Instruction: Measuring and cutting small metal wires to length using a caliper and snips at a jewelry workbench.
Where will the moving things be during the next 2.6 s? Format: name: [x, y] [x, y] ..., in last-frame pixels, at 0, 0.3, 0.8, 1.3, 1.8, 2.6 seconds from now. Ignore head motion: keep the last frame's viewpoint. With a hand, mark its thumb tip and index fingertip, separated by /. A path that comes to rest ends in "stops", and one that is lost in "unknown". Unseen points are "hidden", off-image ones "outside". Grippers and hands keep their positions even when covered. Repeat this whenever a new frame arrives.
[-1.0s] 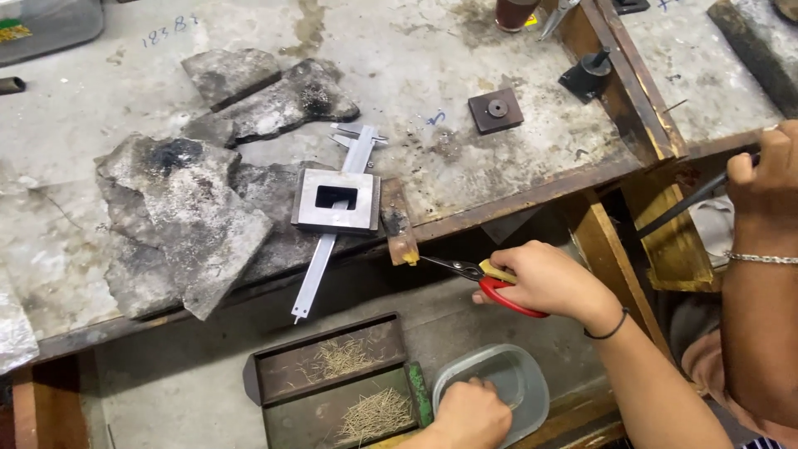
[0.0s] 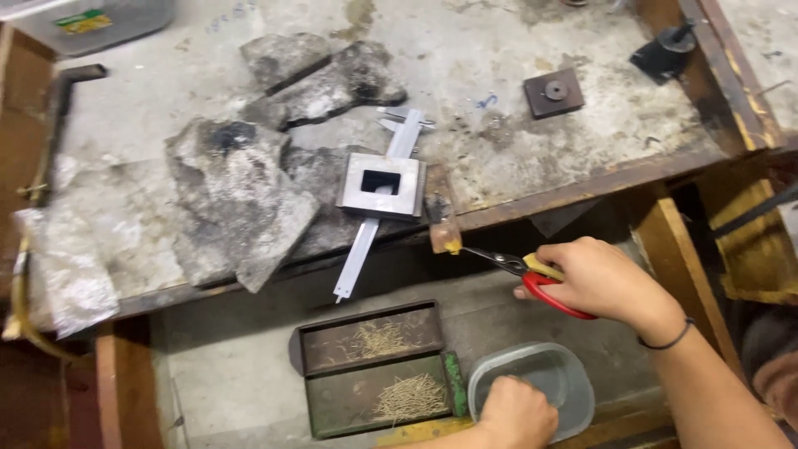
left hand: [545, 420]/[538, 427] [538, 419]/[535, 431] [546, 412]/[547, 426] [543, 413]/[554, 409] [543, 419]/[536, 438] [539, 417]/[546, 422]

